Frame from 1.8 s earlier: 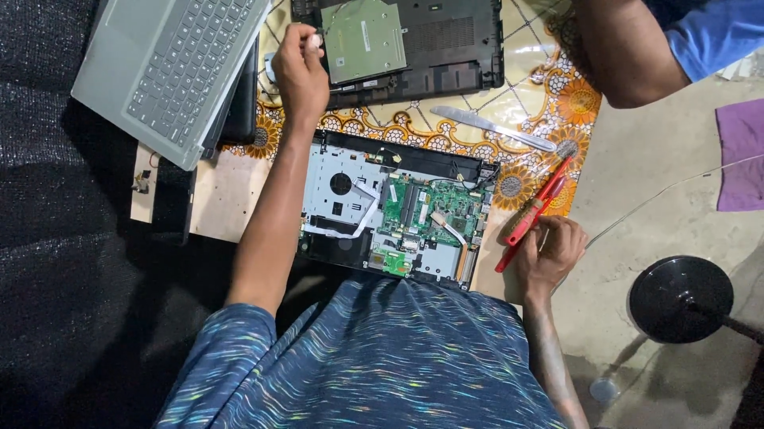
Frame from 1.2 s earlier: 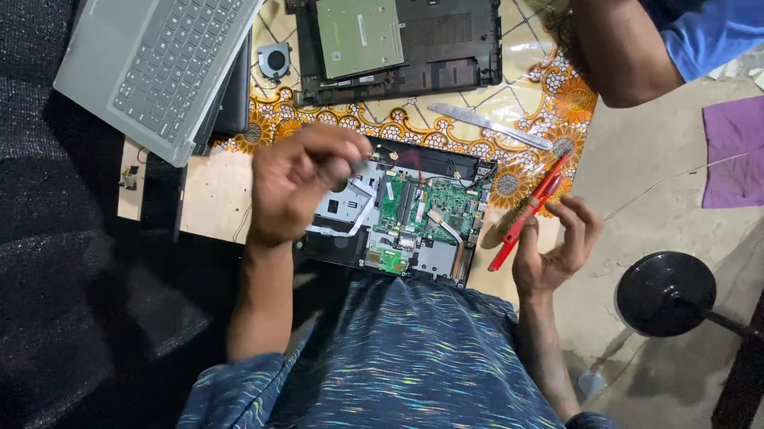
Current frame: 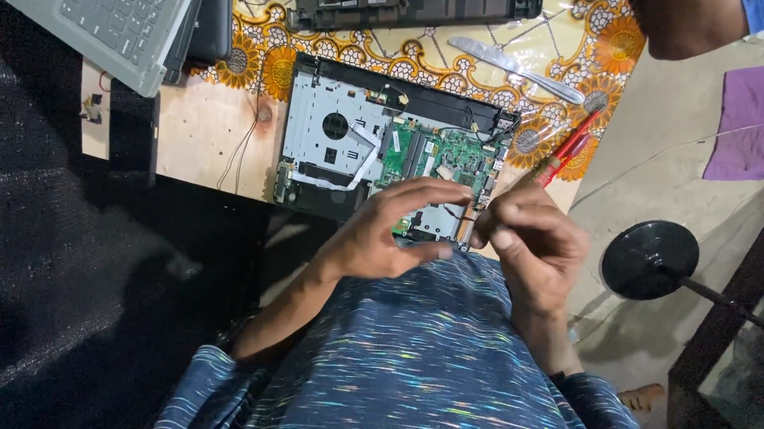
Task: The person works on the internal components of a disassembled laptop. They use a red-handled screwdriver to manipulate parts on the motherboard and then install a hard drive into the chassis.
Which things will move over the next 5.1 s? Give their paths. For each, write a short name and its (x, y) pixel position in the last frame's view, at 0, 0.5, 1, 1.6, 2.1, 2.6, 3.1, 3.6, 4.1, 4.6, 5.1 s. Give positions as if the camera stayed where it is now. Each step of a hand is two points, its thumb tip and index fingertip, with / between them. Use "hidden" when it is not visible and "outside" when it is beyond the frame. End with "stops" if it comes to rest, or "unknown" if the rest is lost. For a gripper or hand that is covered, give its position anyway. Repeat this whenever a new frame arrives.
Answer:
small black speaker with thin wires: (483, 219) (458, 216) (416, 231) (406, 236) (407, 238) (410, 236) (398, 238) (403, 241) (410, 241) stops
left hand: (454, 250)/(470, 199) (393, 224)/(402, 218) (356, 220)/(366, 212) (359, 212)/(371, 204) (364, 216)/(373, 204) (374, 215)/(383, 212) (375, 224)/(386, 224) (376, 215)/(382, 206) (387, 224)/(391, 217) (377, 223)/(382, 218) (384, 198)/(390, 194)
right hand: (493, 236)/(505, 214) (489, 198)/(509, 191) (433, 232)/(436, 216) (424, 253)/(419, 249) (425, 246)/(424, 248) (425, 247)/(425, 245) (424, 242)/(418, 239) (423, 256)/(412, 241) (427, 251)/(417, 240) stops

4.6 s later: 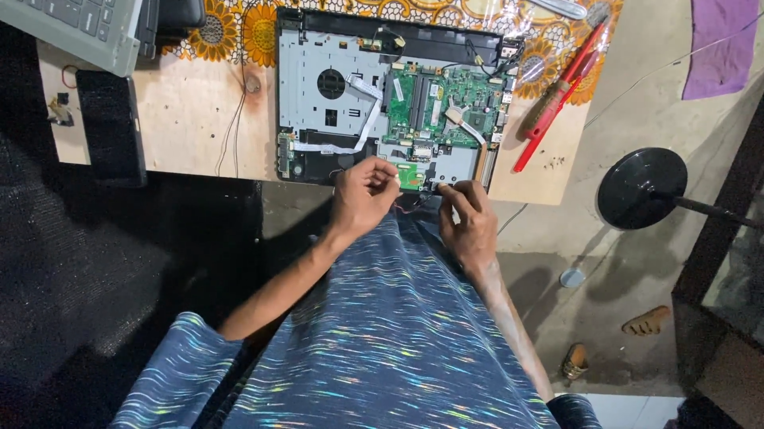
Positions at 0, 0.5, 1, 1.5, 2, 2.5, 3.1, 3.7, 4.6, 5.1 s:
left hand: (393, 182)/(397, 175) (396, 153)/(402, 148) (404, 148)/(407, 143) (403, 141)/(408, 140) (405, 145)/(409, 147) (407, 140)/(409, 142) (407, 139)/(406, 143) (407, 135)/(398, 139) (410, 130)/(407, 131) (370, 161)/(373, 164)

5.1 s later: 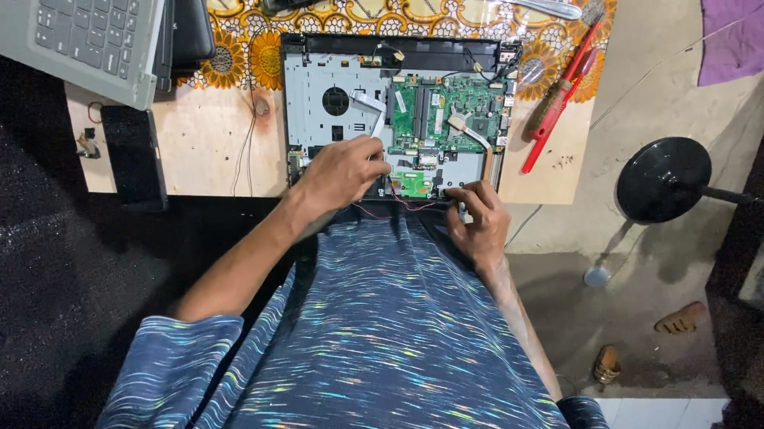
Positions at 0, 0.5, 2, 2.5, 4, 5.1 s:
left hand: (376, 170)/(380, 173) (377, 162)/(381, 168) (411, 156)/(411, 159) (418, 162)/(422, 156) (412, 161)/(412, 156) (413, 157)/(409, 155)
right hand: (455, 203)/(449, 195) (455, 204)/(450, 195) (454, 204)/(449, 196) (454, 202)/(450, 194) (454, 203)/(451, 193) (447, 188)/(445, 182)

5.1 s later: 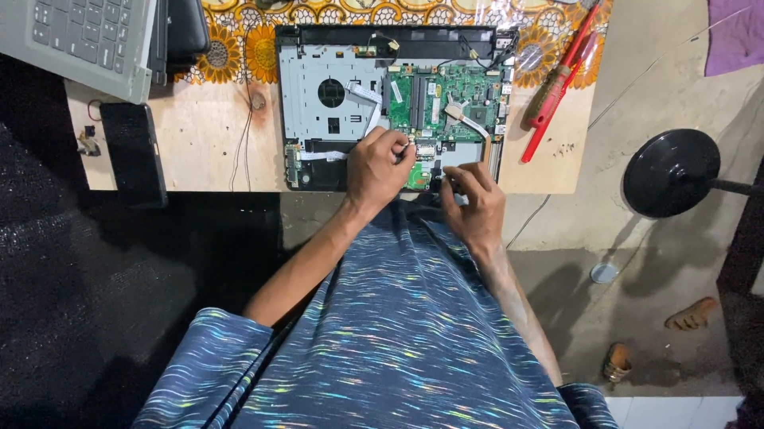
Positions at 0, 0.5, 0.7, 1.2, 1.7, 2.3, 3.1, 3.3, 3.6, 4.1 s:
small black speaker with thin wires: (436, 184) (409, 158) (408, 155) (408, 159) (420, 163) (422, 174) (418, 175) (419, 174) (412, 171) (408, 174)
left hand: (410, 149)/(406, 147) (401, 154)/(402, 146) (399, 163)/(399, 149) (398, 150)/(399, 157) (403, 146)/(406, 145) (406, 147)/(409, 146) (409, 139)/(409, 140) (407, 137)/(409, 138) (413, 139)/(410, 132) (422, 144)/(417, 123)
right hand: (444, 179)/(442, 173) (413, 140)/(414, 140) (411, 144)/(412, 142) (411, 141)/(413, 141) (413, 150)/(412, 146) (404, 166)/(418, 169) (402, 163)/(413, 165) (402, 162)/(412, 161) (416, 157)/(417, 153) (407, 160)/(407, 156)

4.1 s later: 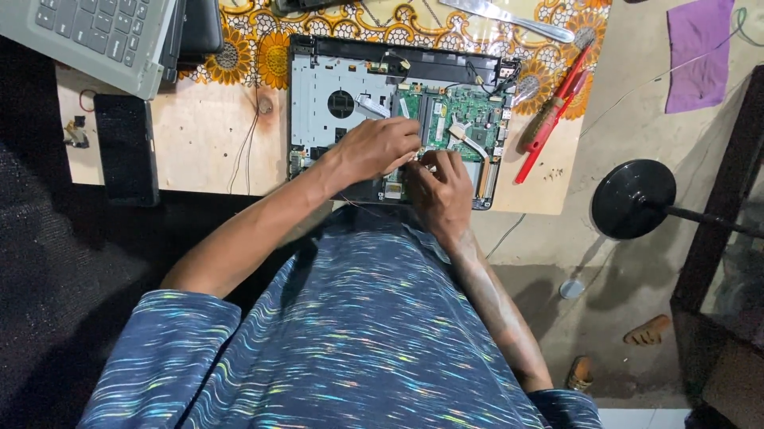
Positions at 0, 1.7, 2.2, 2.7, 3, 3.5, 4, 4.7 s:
small black speaker with thin wires: (408, 186) (375, 203) (371, 207) (377, 208) (383, 207) (423, 187) (391, 170) (393, 175)
left hand: (422, 158)/(418, 137) (346, 166)/(348, 162) (332, 226)/(332, 227) (361, 210)/(365, 209) (362, 213)/(365, 210) (356, 187)/(357, 180) (356, 160)/(353, 152) (329, 148)/(312, 134)
right hand: (410, 172)/(411, 169) (589, 283)/(601, 301) unknown

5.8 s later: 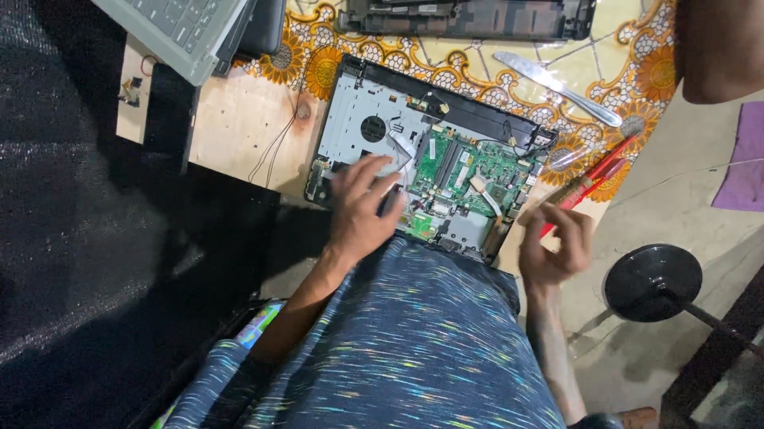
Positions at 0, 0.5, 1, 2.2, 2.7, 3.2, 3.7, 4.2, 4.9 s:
silver optical drive: hidden outside outside outside outside (358, 29) (355, 97) (380, 104) (385, 107)
left hand: (401, 191)/(398, 176) (331, 180)/(313, 162) (337, 174)/(315, 157) outside outside (314, 71)/(302, 33) (302, 112)/(294, 84) (339, 119)/(327, 91) (353, 124)/(329, 99)
right hand: (540, 208)/(542, 206) (509, 220)/(534, 197) (510, 205)/(538, 182) (592, 240)/(597, 230) (589, 236)/(591, 227) stops

